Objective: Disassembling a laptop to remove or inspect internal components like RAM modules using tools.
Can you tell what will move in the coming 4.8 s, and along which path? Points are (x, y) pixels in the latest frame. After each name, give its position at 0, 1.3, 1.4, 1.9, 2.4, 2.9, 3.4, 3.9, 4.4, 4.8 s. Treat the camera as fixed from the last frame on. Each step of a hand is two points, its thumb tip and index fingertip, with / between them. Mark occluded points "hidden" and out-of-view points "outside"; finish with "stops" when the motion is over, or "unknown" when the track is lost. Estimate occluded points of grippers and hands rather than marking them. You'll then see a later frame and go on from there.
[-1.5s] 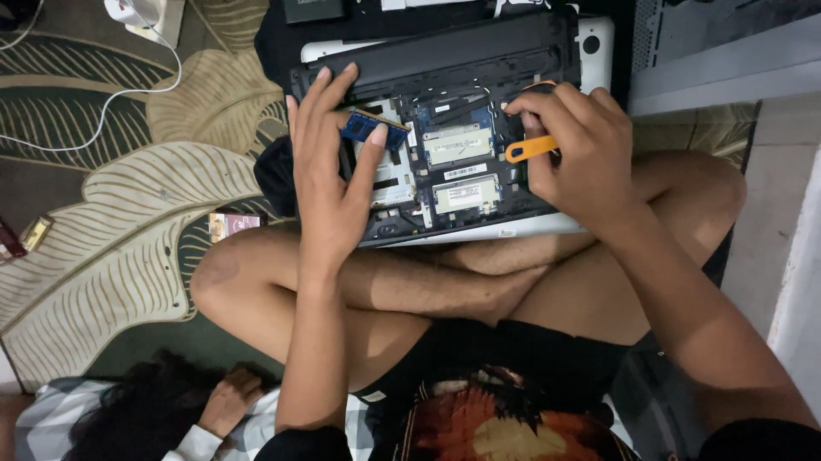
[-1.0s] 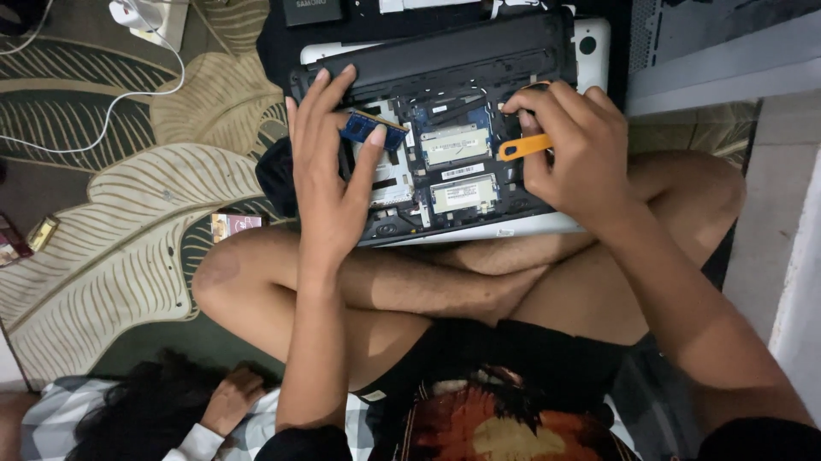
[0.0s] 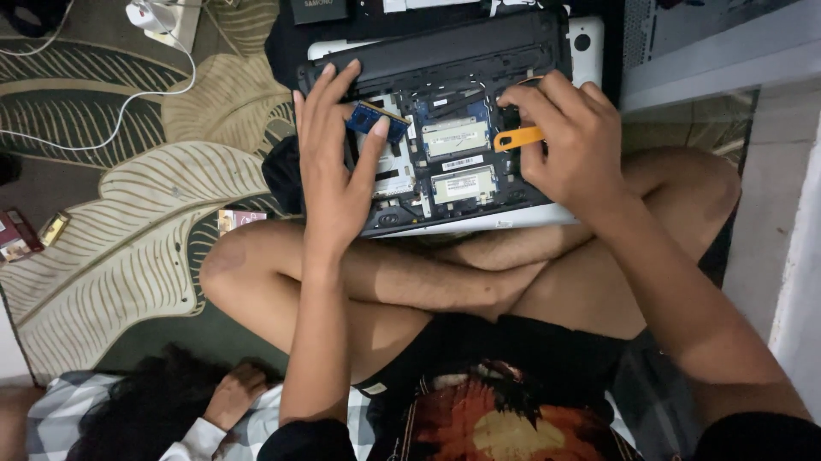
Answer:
blue RAM module: (377, 122) hidden hidden (437, 143) (270, 126) (272, 127) (263, 128) stops
small orange brush: (523, 137) (535, 133) (534, 133) (523, 135) (526, 136) (534, 136) (522, 152) (434, 138) (425, 137) (455, 126)
left hand: (384, 124)/(369, 126) (468, 141)/(479, 102) (477, 139)/(482, 95) (443, 153)/(451, 125) (310, 109)/(281, 98) (309, 110)/(295, 108) (298, 108)/(286, 117) stops
right hand: (536, 127)/(504, 98) (544, 124)/(506, 100) (544, 124)/(508, 98) (535, 116)/(504, 102) (527, 103)/(503, 101) (529, 117)/(504, 99) (499, 101)/(495, 83) (443, 82)/(443, 88) (442, 71)/(442, 82) (452, 86)/(457, 71)

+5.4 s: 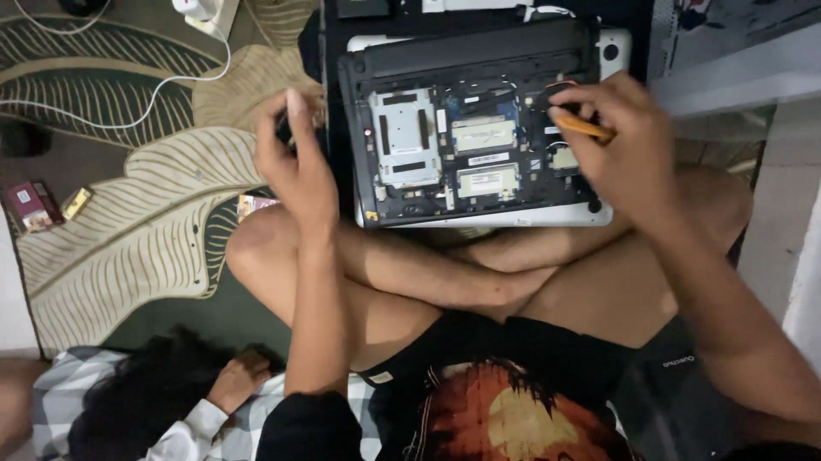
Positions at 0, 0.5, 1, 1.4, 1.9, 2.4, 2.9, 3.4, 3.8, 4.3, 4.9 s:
blue RAM module: (285, 128) (393, 130) (494, 131) (485, 133) hidden hidden hidden hidden hidden hidden hidden
small orange brush: (585, 127) (566, 132) (561, 125) (546, 132) (541, 157) (545, 160) (563, 157) (553, 148) (579, 146) (544, 121) (536, 115)
left hand: (307, 105)/(307, 95) (506, 132)/(510, 117) (507, 135)/(513, 108) (505, 131)/(509, 104) (501, 127)/(510, 86) (500, 126)/(508, 89) (500, 126)/(509, 89) (501, 130)/(513, 92) (500, 132)/(512, 94) (501, 134)/(509, 96) (499, 134)/(507, 100)
right hand: (560, 123)/(556, 102) (551, 133)/(540, 108) (553, 130)/(541, 106) (551, 116)/(537, 101) (541, 105)/(546, 93) (539, 109)/(543, 100) (553, 112)/(556, 107) (547, 120)/(539, 108) (562, 115)/(562, 104) (552, 108)/(535, 105) (543, 104)/(523, 103)

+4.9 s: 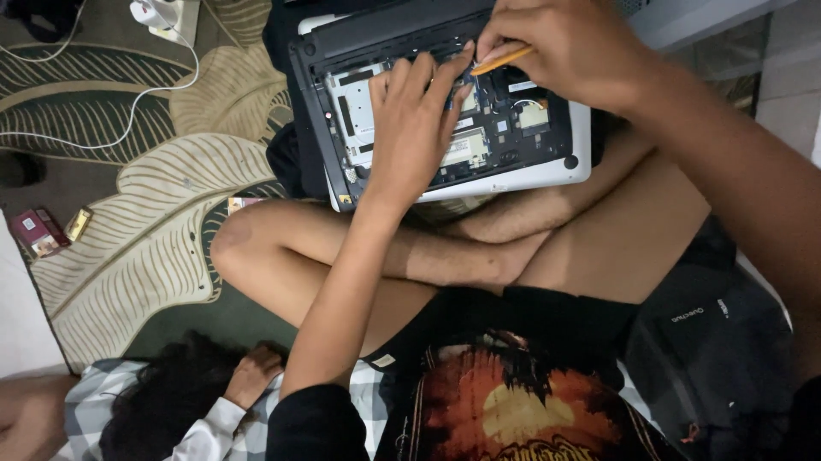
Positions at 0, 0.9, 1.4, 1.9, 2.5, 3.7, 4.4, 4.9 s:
blue RAM module: hidden hidden hidden hidden (442, 191) (505, 241) (487, 201) (535, 118)
small orange brush: (504, 60) (566, 140) (566, 142) (563, 145) (617, 151) (551, 282) (577, 243) (621, 149)
left hand: (466, 87)/(468, 47) (495, 77)/(503, 51) (506, 68)/(497, 51) (509, 60)/(499, 43) (473, 186)/(468, 177) (501, 265)/(504, 220) (486, 223)/(500, 181) (532, 155)/(543, 103)
right hand: (511, 47)/(488, 48) (550, 130)/(554, 81) (552, 119)/(554, 86) (554, 124)/(550, 89) (575, 137)/(595, 124) (536, 265)/(526, 260) (558, 243)/(542, 229) (602, 137)/(578, 130)

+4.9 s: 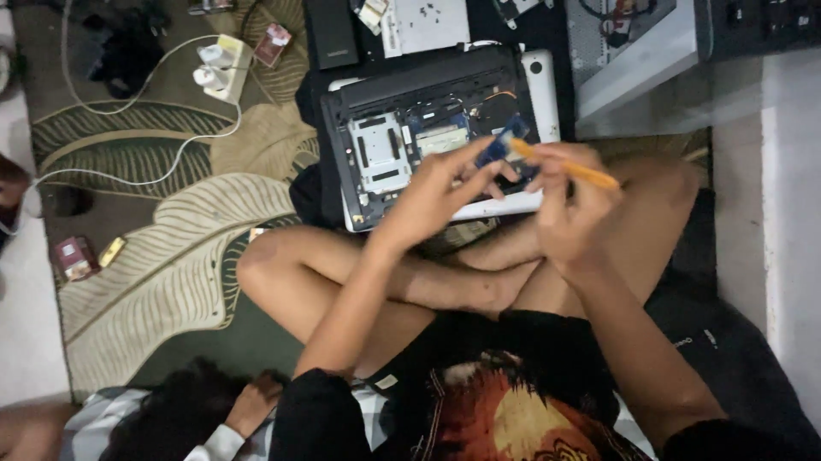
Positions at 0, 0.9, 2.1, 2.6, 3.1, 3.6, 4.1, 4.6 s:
blue RAM module: (500, 145) (469, 134) (462, 121) (466, 130) (469, 127) (468, 137) (478, 147) (480, 142)
small orange brush: (564, 165) (532, 142) (505, 176) (584, 123) (546, 153) (515, 152) (522, 137) (520, 141)
left hand: (499, 173)/(507, 134) (464, 148)/(472, 141) (443, 132)/(451, 140) (444, 134)/(458, 140) (455, 136)/(459, 144) (467, 151)/(454, 135) (467, 152)/(468, 136) (464, 153)/(466, 131)
right hand: (548, 155)/(532, 152) (514, 139)/(493, 146) (509, 156)/(488, 162) (575, 114)/(550, 114) (538, 147)/(517, 160) (506, 143)/(493, 140) (513, 126)/(499, 130) (520, 130)/(501, 130)

